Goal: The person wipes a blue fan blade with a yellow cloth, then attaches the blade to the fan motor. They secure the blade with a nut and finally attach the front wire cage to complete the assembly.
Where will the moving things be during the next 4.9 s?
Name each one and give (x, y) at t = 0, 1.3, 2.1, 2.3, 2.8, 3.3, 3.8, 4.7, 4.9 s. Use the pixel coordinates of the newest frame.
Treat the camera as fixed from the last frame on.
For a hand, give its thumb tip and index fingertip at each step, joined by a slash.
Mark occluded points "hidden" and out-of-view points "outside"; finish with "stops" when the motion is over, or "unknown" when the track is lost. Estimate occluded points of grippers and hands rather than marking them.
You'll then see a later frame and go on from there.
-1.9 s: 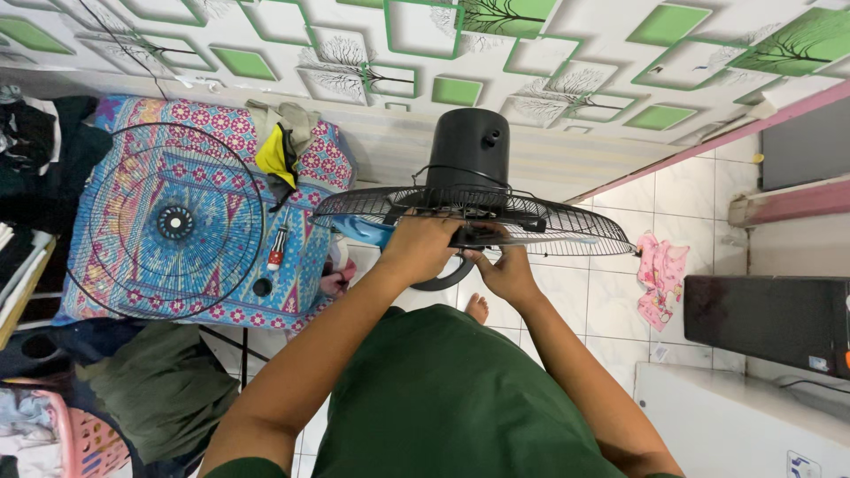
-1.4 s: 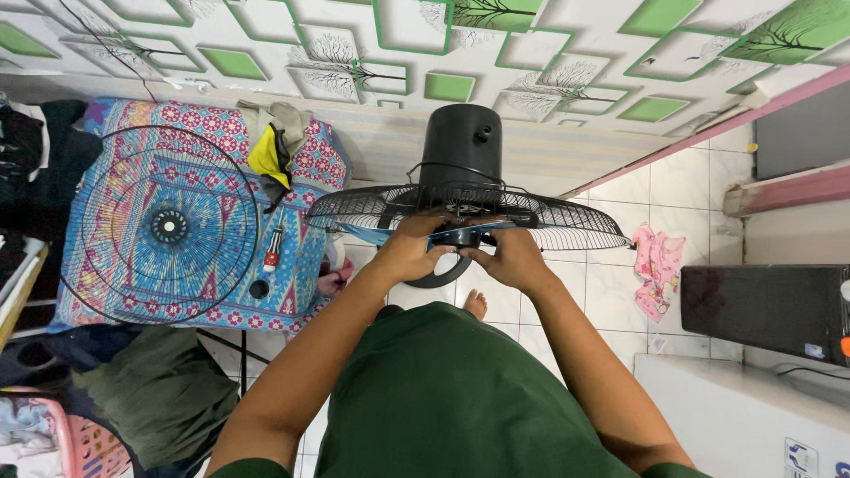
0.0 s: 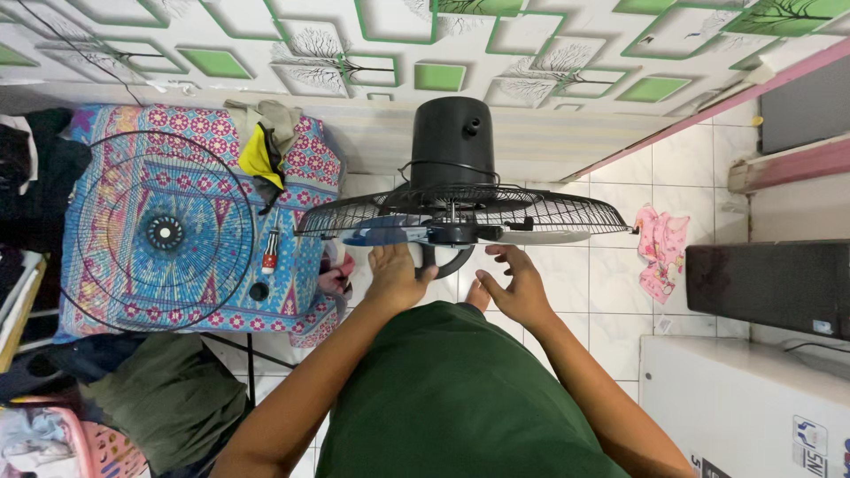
blue fan blade: (452, 235) (463, 230) (460, 229) (460, 228) (454, 232) (458, 235) (466, 236) stops
left hand: (437, 267)/(414, 245) (449, 248)/(453, 221) (450, 248)/(449, 221) (449, 248)/(447, 215) (439, 249)/(443, 217) (436, 273)/(415, 233) (452, 223)/(460, 205) (431, 249)/(460, 200) (388, 239)/(397, 192)
right hand: (479, 274)/(489, 252) (460, 246)/(463, 224) (460, 247)/(464, 222) (458, 249)/(462, 217) (456, 255)/(453, 226) (461, 254)/(458, 225) (459, 253)/(465, 224) (465, 257)/(469, 226) (465, 257)/(474, 221)

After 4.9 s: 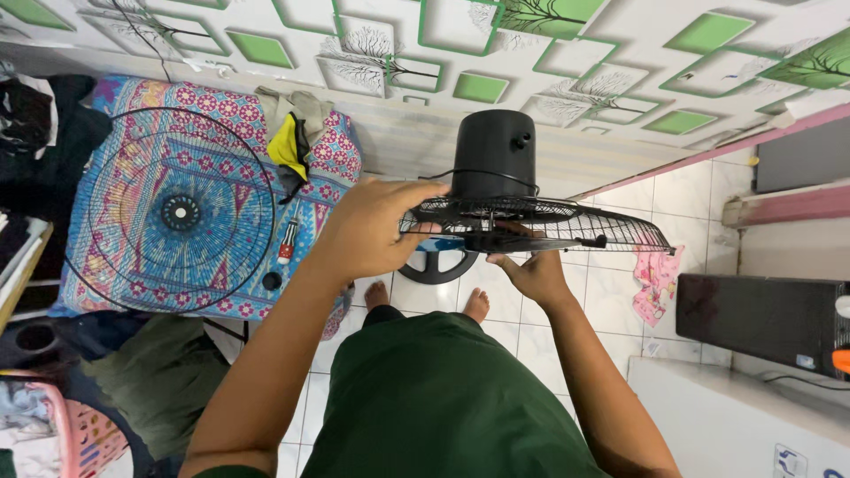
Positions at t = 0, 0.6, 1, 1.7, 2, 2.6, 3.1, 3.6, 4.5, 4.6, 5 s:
blue fan blade: (495, 242) (491, 254) (456, 249) stops
black round blade nut: (272, 280) (272, 280) (272, 280) (272, 280) (272, 280) (293, 281) (313, 281) (399, 304) (450, 305) (450, 308) (443, 304)
black standing fan with rear cage: (494, 189) (491, 204) (458, 200) stops
left hand: (430, 234)/(446, 188) (363, 249)/(365, 212) (382, 307)/(353, 275) (304, 329)/(296, 318) (291, 320)/(274, 293) (283, 295)/(286, 283) (316, 285)/(313, 272) (400, 304)/(401, 298) (440, 324)/(439, 315) (435, 325)/(436, 318) (440, 331)/(442, 297)
right hand: (488, 259)/(500, 225) (490, 264)/(495, 246) (493, 282)/(515, 253) (397, 347)/(398, 328) (369, 330)/(368, 315) (365, 324)/(364, 311) (369, 318)/(370, 300) (395, 320)/(390, 293) (454, 318)/(443, 305) (460, 318)/(446, 301) (455, 313)/(446, 297)

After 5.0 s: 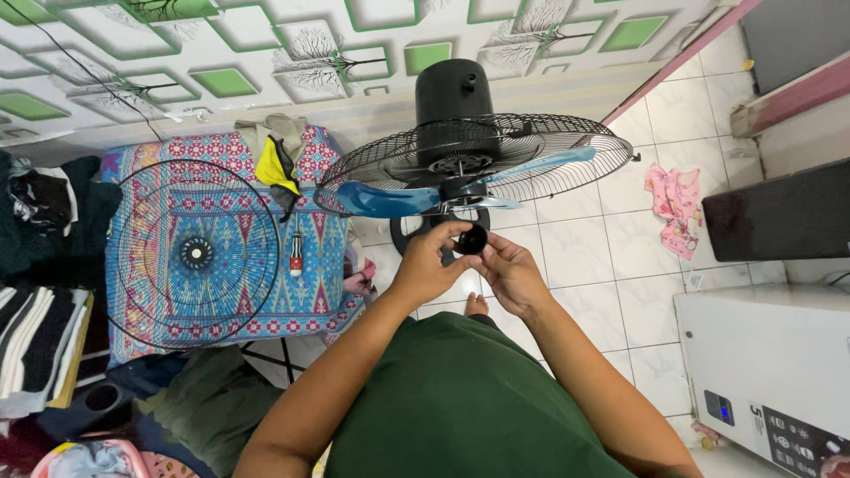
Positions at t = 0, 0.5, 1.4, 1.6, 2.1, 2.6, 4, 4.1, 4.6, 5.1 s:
black round blade nut: (471, 239) (467, 229) (466, 210) (468, 209) (471, 207) stops
left hand: (475, 261)/(468, 229) (459, 236)/(451, 209) (451, 206)/(460, 173) (450, 212)/(459, 172) (459, 206)/(459, 175) (457, 204)/(458, 175) (449, 197)/(456, 174) (452, 197)/(456, 173) stops
right hand: (485, 247)/(473, 235) (474, 241)/(465, 230) (475, 216)/(468, 213) (474, 213)/(468, 209) (467, 217)/(477, 208) (479, 209)/(468, 215) (479, 202)/(461, 208) (483, 199)/(461, 205) (487, 197)/(464, 207) (463, 207)/(478, 204)

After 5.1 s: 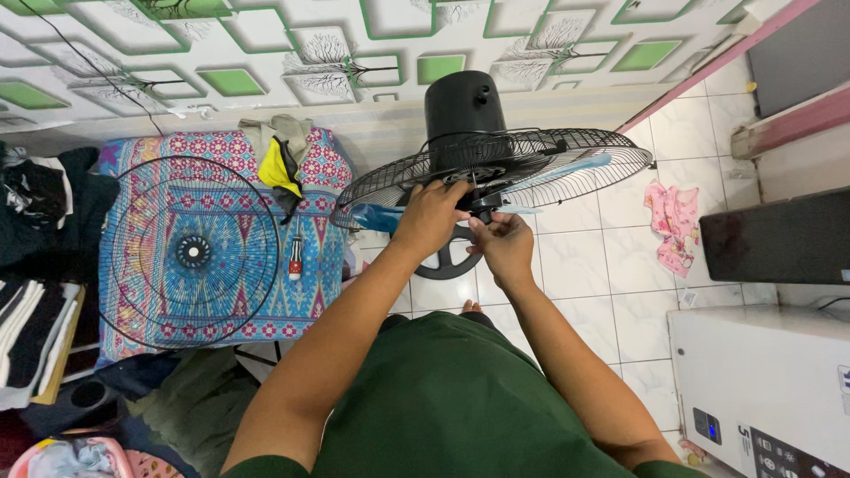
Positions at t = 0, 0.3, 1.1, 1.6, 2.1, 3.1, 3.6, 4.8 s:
right hand: (474, 221)/(488, 218) (479, 220)/(486, 214) (484, 216)/(485, 212) (480, 218)/(470, 224) (473, 216)/(470, 221) (498, 216)/(491, 212) (504, 215)/(499, 209) (492, 222)/(473, 225)

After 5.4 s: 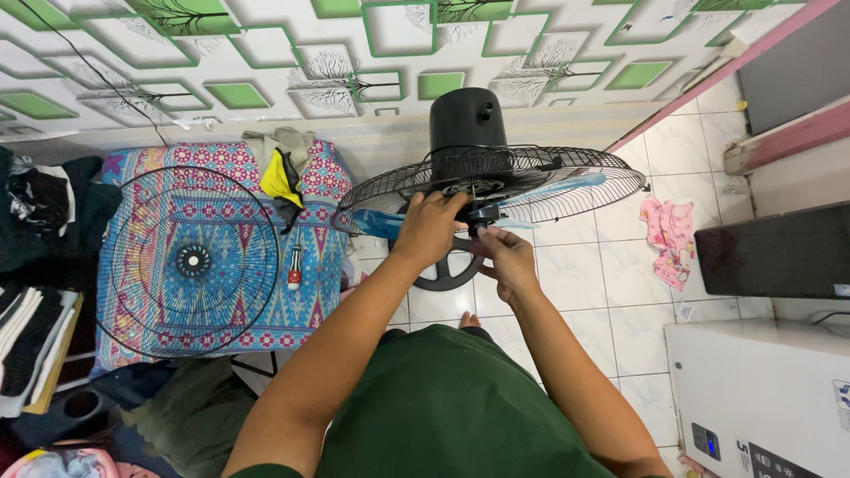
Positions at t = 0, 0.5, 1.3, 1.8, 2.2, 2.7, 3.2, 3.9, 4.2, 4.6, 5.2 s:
right hand: (486, 229)/(480, 235) (491, 226)/(475, 240) (486, 227)/(474, 238) (485, 225)/(482, 234) (495, 228)/(489, 229) (490, 222)/(468, 234) (483, 224)/(468, 235) (490, 219)/(463, 233) (470, 222)/(467, 239) stops

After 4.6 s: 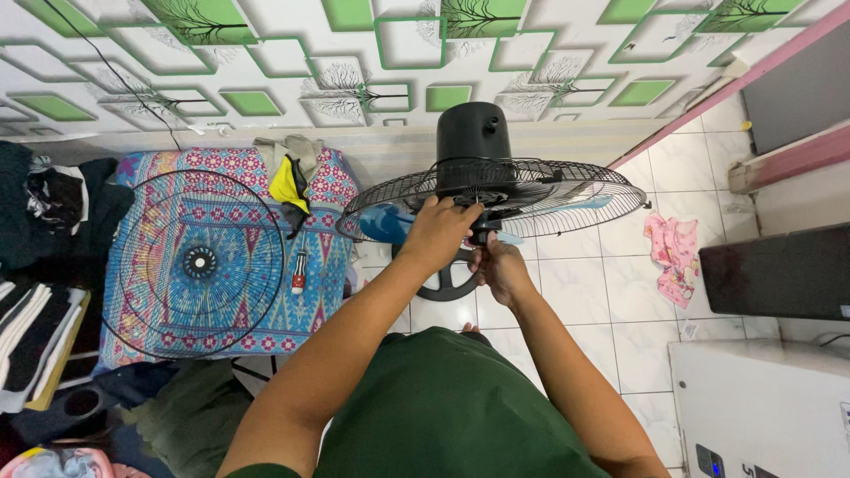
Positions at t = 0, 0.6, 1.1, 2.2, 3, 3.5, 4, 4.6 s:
right hand: (492, 229)/(470, 246) (488, 231)/(475, 248) (464, 243)/(486, 242) (472, 243)/(486, 247) (489, 228)/(471, 251) (494, 234)/(484, 244) (504, 229)/(482, 241) (508, 225)/(486, 247)

